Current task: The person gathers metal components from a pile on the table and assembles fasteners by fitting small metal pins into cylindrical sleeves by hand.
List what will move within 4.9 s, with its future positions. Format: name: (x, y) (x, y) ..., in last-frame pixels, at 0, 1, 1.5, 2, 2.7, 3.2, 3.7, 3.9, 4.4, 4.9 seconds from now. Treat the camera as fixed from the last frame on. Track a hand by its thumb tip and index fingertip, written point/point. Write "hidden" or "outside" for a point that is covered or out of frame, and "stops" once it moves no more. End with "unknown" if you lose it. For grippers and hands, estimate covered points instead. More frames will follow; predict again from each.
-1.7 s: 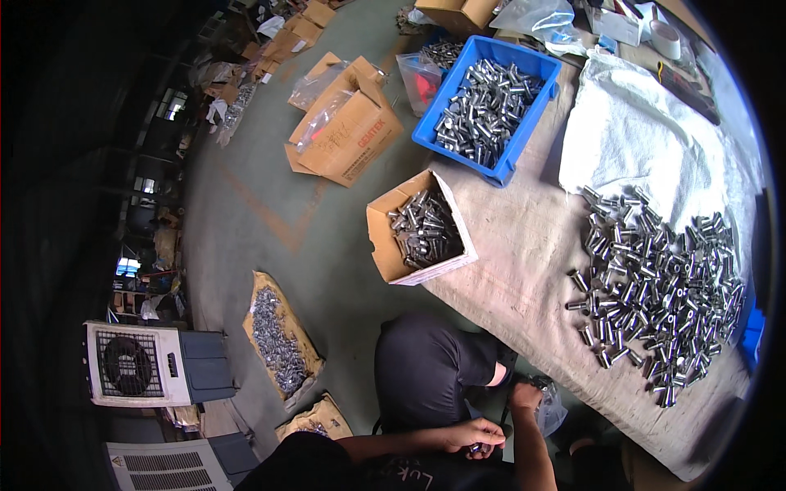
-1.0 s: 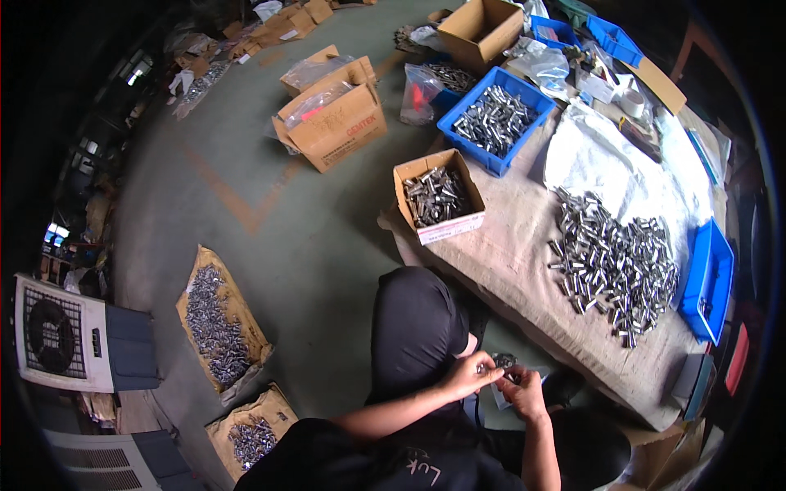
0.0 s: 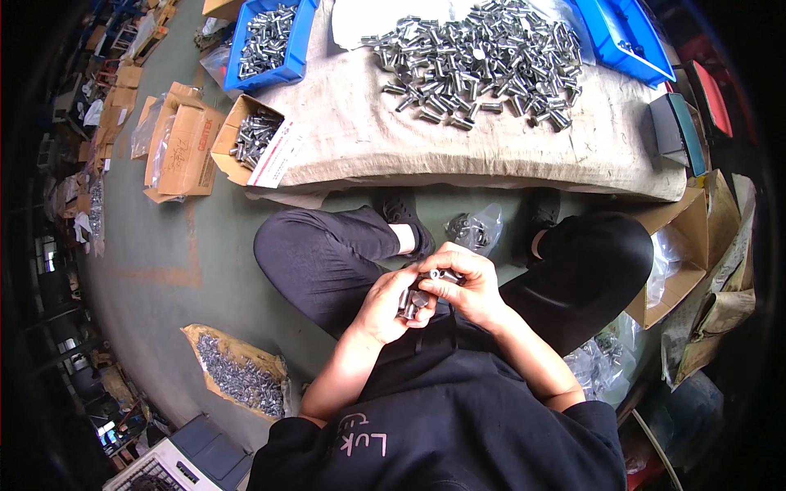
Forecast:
handful of steel sleeves: (413, 303) (416, 303) (413, 288) (415, 293) (371, 282) (395, 271) (416, 242) (413, 237) (395, 259) (396, 279)
small handful of steel sleeves: (446, 276) (449, 288) (450, 281) (448, 291) (513, 254) hidden hidden hidden (443, 238) (460, 272)
left hand: (407, 267)/(428, 281) (414, 269)/(425, 278) (420, 290)/(421, 254) (419, 294)/(411, 247) (353, 253)/(386, 253) (389, 248)/(409, 246) (403, 224)/(428, 227) (401, 218)/(425, 222) (375, 238)/(405, 245) (411, 277)/(417, 262)
right hand: (425, 286)/(423, 271) (429, 296)/(422, 280) (435, 292)/(434, 280) (427, 306)/(424, 284) (512, 237)/(511, 238) (434, 223)/(437, 227) (431, 224)/(430, 225) (439, 219)/(436, 221) (419, 251)/(417, 238) (456, 247)/(450, 244)

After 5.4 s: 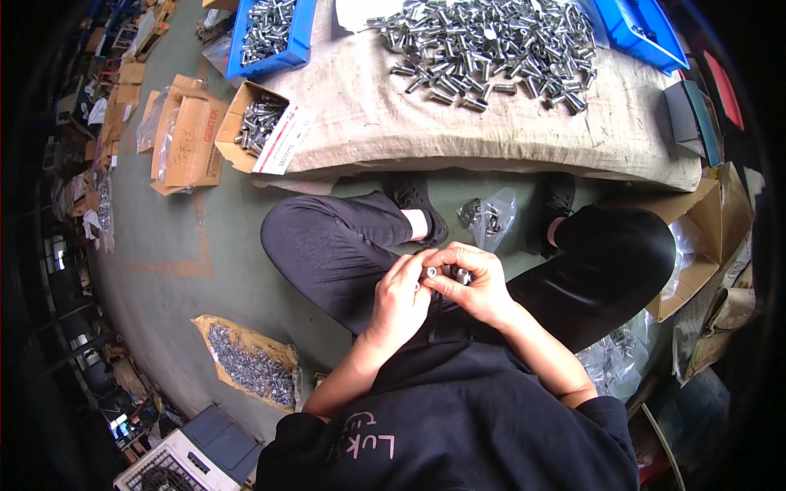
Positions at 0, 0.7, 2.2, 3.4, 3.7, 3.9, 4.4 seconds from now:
handful of steel sleeves: (420, 277) (418, 279) (415, 277) (411, 292) stops
flanged steel sleeve: hidden hidden (462, 243) (442, 262) (441, 262) (442, 264) hidden
left hand: (425, 277)/(432, 250) (410, 282)/(422, 250) (402, 237)/(426, 250) (428, 271)/(433, 248) (425, 273)/(431, 246) stops
right hand: (430, 283)/(431, 266) (423, 288)/(424, 272) (473, 245)/(463, 232) (454, 275)/(453, 255) stops

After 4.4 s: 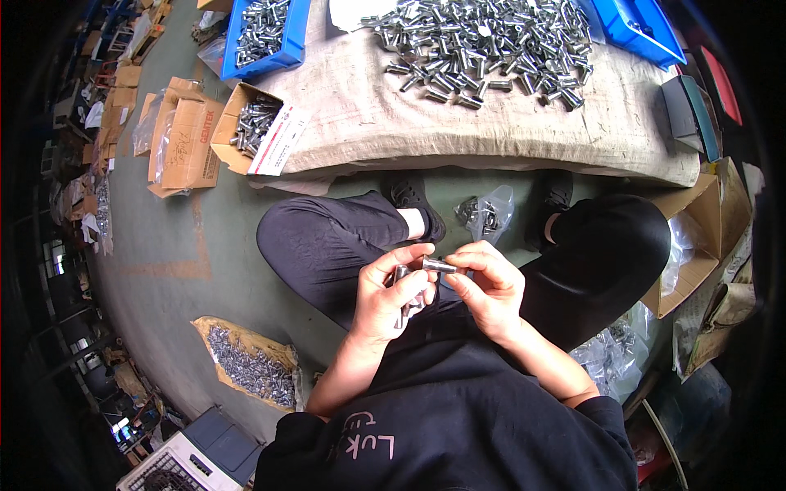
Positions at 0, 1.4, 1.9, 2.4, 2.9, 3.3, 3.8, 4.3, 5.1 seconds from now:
handful of steel sleeves: (407, 295) (408, 293) (400, 284) (400, 287) (409, 283) (417, 286) (411, 288) (402, 281) (444, 265)
flanged steel sleeve: (438, 265) (442, 263) (441, 261) (440, 259) (423, 279) hidden hidden hidden hidden
left hand: (420, 275)/(427, 246) (428, 270)/(432, 248) (425, 271)/(428, 244) (421, 268)/(428, 244) (410, 248)/(424, 239) (419, 253)/(432, 248) (424, 259)/(435, 251) (389, 241)/(420, 248) (453, 249)/(466, 250)
right hand: (448, 278)/(450, 259) (451, 271)/(458, 254) (455, 267)/(454, 252) (453, 264)/(447, 252) (427, 290)/(430, 273) (440, 265)/(435, 269) (450, 259)/(442, 270) (452, 268)/(445, 265) (488, 192)/(495, 175)

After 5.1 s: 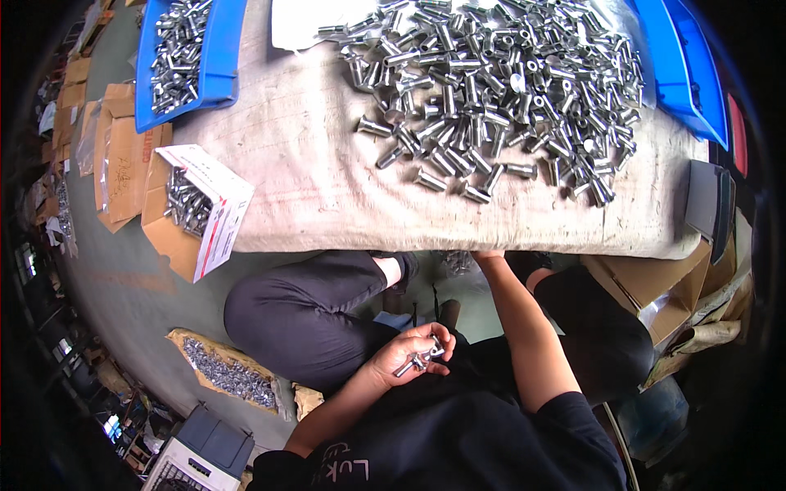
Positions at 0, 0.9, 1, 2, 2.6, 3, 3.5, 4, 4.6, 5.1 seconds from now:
handful of steel sleeves: (421, 357) (363, 367) (361, 375) (375, 420) (378, 418) (379, 410) (371, 407) (373, 423) (371, 421) (373, 414)
clear plastic bag of metal parts: (462, 264) (474, 293) stops
flanged steel sleeve: hidden (407, 355) (403, 360) (402, 400) (405, 414) (417, 388) (411, 389) (399, 404) (396, 397) (405, 388)
left hand: (430, 342)/(444, 338) (386, 358)/(390, 335) (384, 368)/(388, 342) (378, 401)/(395, 374) (389, 399)/(400, 393) (390, 383)/(392, 385) (398, 399)/(397, 370) (372, 402)/(393, 382) (371, 397)/(386, 380) (385, 397)/(388, 386)
right hand: (467, 221)/(477, 200) (403, 359)/(411, 346) (404, 367)/(411, 352) (412, 415)/(417, 407) (417, 416)/(415, 417) (412, 399)/(404, 388) (416, 394)/(407, 381) (429, 405)/(401, 395) (407, 411)/(396, 390) (421, 395)/(405, 383)

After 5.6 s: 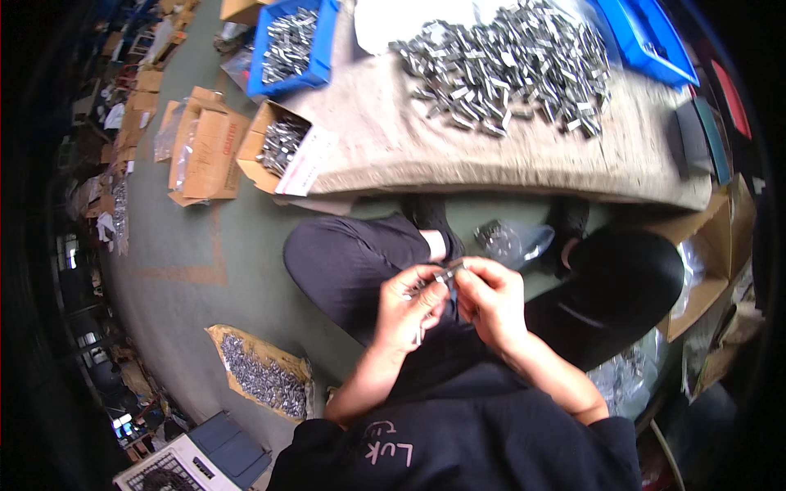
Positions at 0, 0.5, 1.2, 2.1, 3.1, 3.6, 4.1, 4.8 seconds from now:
handful of steel sleeves: (419, 307) (314, 95) (450, 241) (452, 253) (437, 273) (432, 282) (422, 294) (422, 295)
left hand: (438, 282)/(444, 274) (292, 70)/(309, 69) (436, 210)/(461, 201) (435, 227)/(455, 231) (417, 237)/(434, 255) (454, 280)/(459, 258) (449, 288)/(447, 264) (443, 294)/(446, 266)
right hand: (461, 272)/(452, 271) (491, 254)/(485, 252) (466, 268)/(475, 247) (448, 284)/(452, 265) (486, 267)/(473, 269) (479, 267)/(472, 260) (472, 286)/(472, 274) (470, 286)/(466, 270)

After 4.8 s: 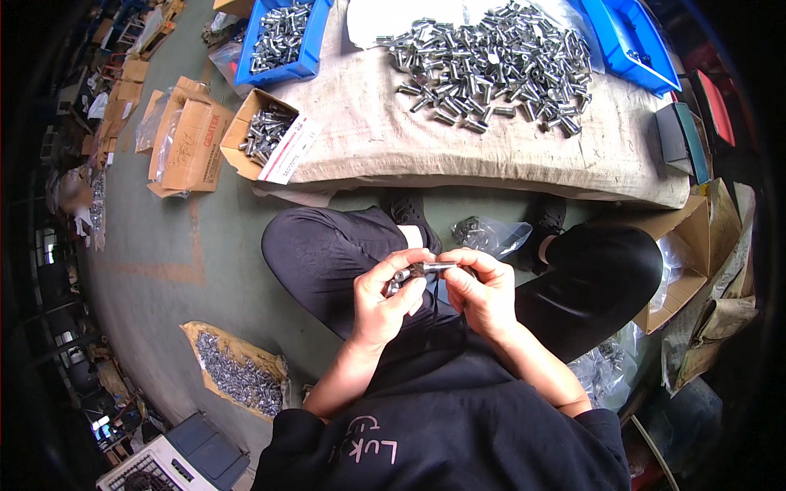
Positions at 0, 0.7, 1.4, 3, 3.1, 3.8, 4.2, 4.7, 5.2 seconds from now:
handful of steel sleeves: (399, 282) (404, 290) (397, 285) (410, 287) (410, 287) (400, 281) (400, 279) (415, 290) (401, 287)
flanged steel sleeve: (438, 266) (439, 265) (438, 266) (436, 269) (436, 270) (440, 269) (448, 266) (432, 282) hidden
left hand: (421, 281)/(424, 253) (425, 282)/(427, 248) (423, 277)/(420, 250) (398, 254)/(429, 256) (399, 256)/(426, 258) (423, 274)/(427, 252) (419, 270)/(427, 250) (416, 259)/(424, 238) (417, 268)/(427, 258)
right hand: (449, 272)/(444, 256) (450, 269)/(440, 260) (451, 274)/(444, 257) (443, 282)/(443, 265) (444, 280)/(445, 264) (445, 282)/(448, 262) (463, 272)/(455, 257) (430, 286)/(421, 279) (444, 278)/(442, 261)

